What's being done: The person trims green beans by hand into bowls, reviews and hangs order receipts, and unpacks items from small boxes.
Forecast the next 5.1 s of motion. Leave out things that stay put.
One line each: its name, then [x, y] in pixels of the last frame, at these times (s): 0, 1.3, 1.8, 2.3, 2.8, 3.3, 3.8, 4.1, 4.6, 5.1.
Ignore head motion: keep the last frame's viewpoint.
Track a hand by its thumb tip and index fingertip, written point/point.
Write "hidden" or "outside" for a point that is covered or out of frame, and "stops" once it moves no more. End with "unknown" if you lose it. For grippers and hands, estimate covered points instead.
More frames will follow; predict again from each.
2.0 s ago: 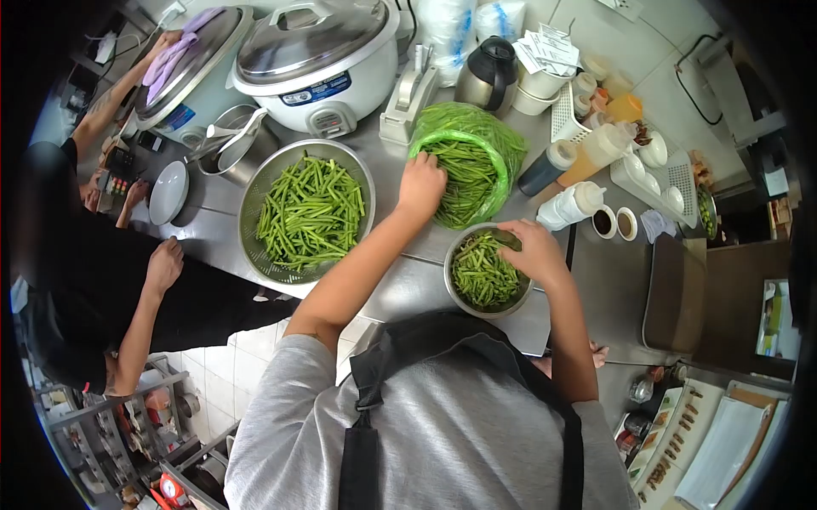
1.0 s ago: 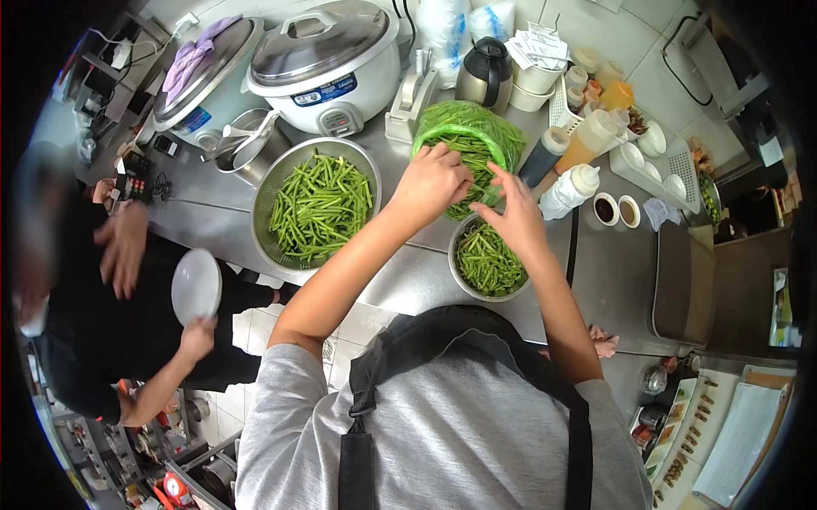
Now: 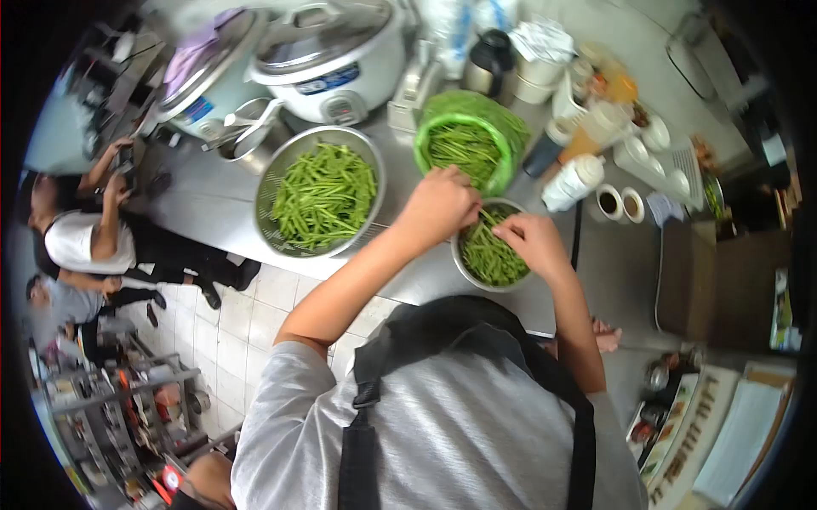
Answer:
green bean: [488, 218] [473, 223] [484, 225] [327, 155] hidden hidden hidden hidden hidden hidden
green bean: hidden hidden hidden hidden hidden hidden [468, 208] [474, 220] [483, 229] [456, 216]
left hand: [472, 211]/[470, 204] [467, 221]/[469, 222] [477, 238]/[482, 232] [353, 169]/[351, 151] [448, 169]/[446, 161] [441, 162]/[441, 156] [450, 208]/[453, 196] [462, 226]/[465, 212] [475, 244]/[475, 233] [461, 222]/[455, 199]
right hand: [502, 231]/[506, 227] [477, 231]/[470, 240] [502, 207]/[494, 215] [496, 247]/[498, 239] [511, 233]/[511, 230] [501, 207]/[500, 183] [484, 217]/[480, 207] [483, 226]/[485, 233] [506, 215]/[497, 234] [476, 240]/[465, 257]

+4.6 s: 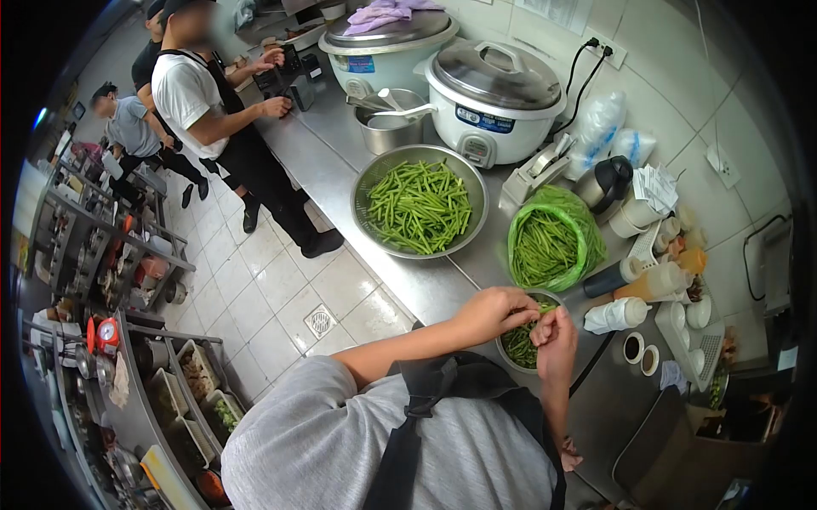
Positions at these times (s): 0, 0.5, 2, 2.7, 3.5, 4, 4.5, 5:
white order receipt: hidden hidden hidden hidden hidden hidden [679, 365] [609, 339]
green bean: [543, 310] [529, 289] [548, 310] hidden hidden hidden hidden hidden
left hand: [531, 317]/[535, 309] [529, 296]/[534, 275] [522, 318]/[553, 292] [536, 319]/[548, 310] [421, 207]/[416, 201] [392, 242]/[402, 225] [678, 371]/[659, 360] [617, 352]/[615, 328]
right hand: [565, 310]/[551, 319] [530, 316]/[514, 324] [546, 328]/[542, 330] [560, 319]/[539, 327] [697, 319]/[694, 321] unknown

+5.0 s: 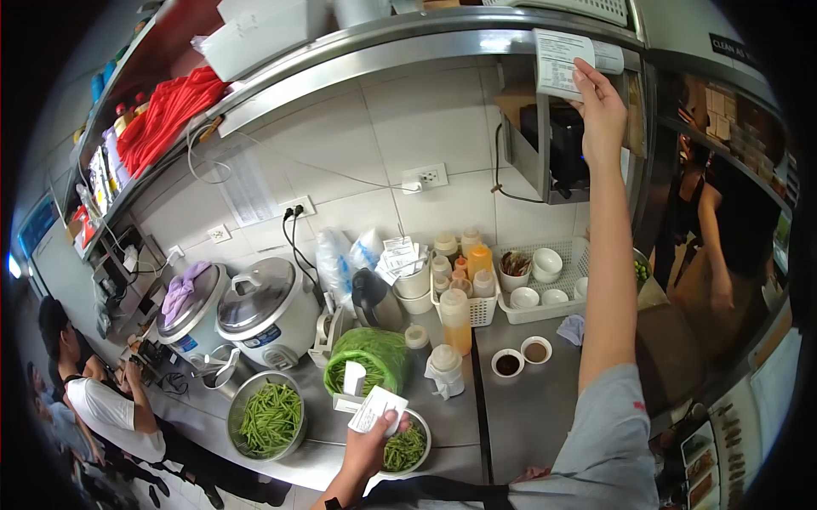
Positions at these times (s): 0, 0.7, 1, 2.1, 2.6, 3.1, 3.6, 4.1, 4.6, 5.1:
white order receipt: [379, 411] [321, 461] [342, 490] outside hidden hidden hidden hidden hidden hidden
white order receipt: [354, 380] [290, 459] [312, 478] outside outside hidden hidden hidden hidden hidden
small white order slip: [347, 403] [268, 470] [290, 471] outside hidden hidden hidden hidden hidden hidden
left hand: [389, 413]/[386, 398] [336, 472]/[328, 459] [353, 508]/[345, 494] outside unknown
right hand: [571, 85]/[568, 74] [515, 192]/[503, 176] [311, 481]/[303, 461] outside unknown

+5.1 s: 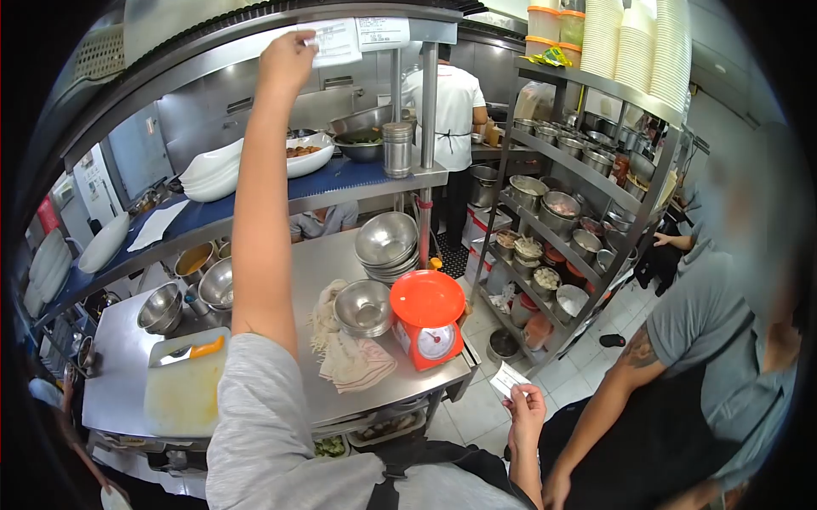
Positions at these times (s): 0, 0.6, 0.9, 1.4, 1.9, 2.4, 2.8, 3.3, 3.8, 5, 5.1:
small white order slip: [509, 380] [485, 342] [602, 268] [686, 286] hidden hidden hidden hidden hidden hidden hidden
left hand: [315, 47]/[311, 34] [442, 322]/[446, 308] [439, 369]/[440, 365] [492, 356]/[498, 355] [522, 328]/[520, 331] [470, 381]/[471, 366] [398, 508]/[411, 493] outside outside unknown
right hand: [517, 388]/[519, 387] [500, 356]/[509, 323] [610, 286]/[612, 281] [684, 293]/[698, 286] [673, 261]/[673, 261] [486, 390]/[491, 403] [398, 497]/[414, 501] outside outside unknown

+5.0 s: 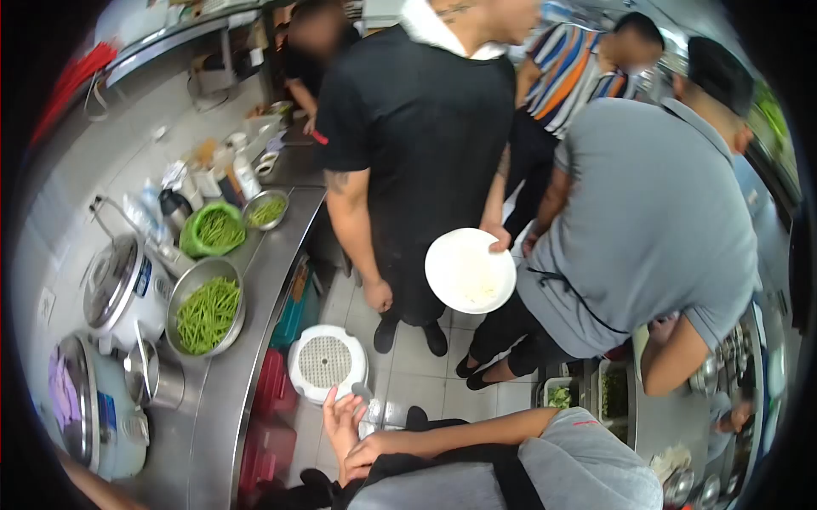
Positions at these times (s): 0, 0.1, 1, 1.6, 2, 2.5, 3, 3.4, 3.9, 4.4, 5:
small steel bowl of bean trimmings: [266, 210] [266, 210] [266, 210] [266, 210] [266, 210] [266, 210] [271, 204] [285, 240] [277, 299] [277, 279] [255, 239]
pink cloth: [336, 180] [336, 180] [336, 180] [336, 180] [336, 180] [336, 180] [304, 172] [269, 191] [290, 283] [280, 232] [274, 184]
left hand: [347, 402]/[333, 388] [348, 387]/[333, 376] [266, 334]/[276, 323] [269, 340]/[268, 326] [269, 327]/[268, 321] [269, 252]/[266, 255] [271, 220]/[276, 226] [299, 263]/[299, 269] [310, 320]/[303, 331] [303, 299]/[300, 308] [272, 257]/[272, 264]
right hand: [351, 477]/[350, 476] [356, 461]/[355, 461] [273, 379]/[273, 381] [249, 367]/[252, 369] [266, 307]/[263, 300] [339, 188]/[347, 172] [311, 173]/[307, 166] [274, 202]/[265, 194] [279, 289]/[277, 295] [290, 268]/[288, 271] [246, 228]/[243, 217]

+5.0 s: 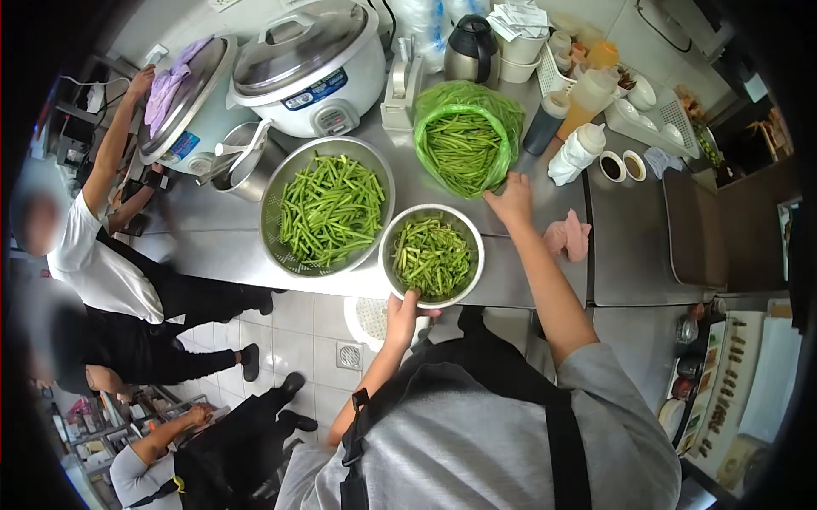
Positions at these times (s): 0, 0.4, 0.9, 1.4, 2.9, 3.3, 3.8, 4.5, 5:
small steel bowl of bean trimmings: [431, 255] [453, 244] [462, 231] [451, 236] stops
green bean: hidden hidden hidden [471, 138] [399, 205] [383, 208] [424, 224] hidden hidden
left hand: [414, 290]/[418, 282] [436, 277]/[440, 271] [450, 260]/[448, 254] [408, 260]/[386, 239] [393, 217]/[394, 200] [391, 211]/[400, 202] [433, 222]/[437, 207] [416, 222]/[417, 198] [203, 135]/[181, 131]
right hand: [489, 192]/[511, 175] [517, 206]/[513, 188] [473, 170]/[469, 156] [472, 145]/[473, 140] [416, 193]/[413, 212] [409, 222]/[399, 239] [456, 190]/[449, 202] [428, 208]/[418, 225] [477, 201]/[475, 210]

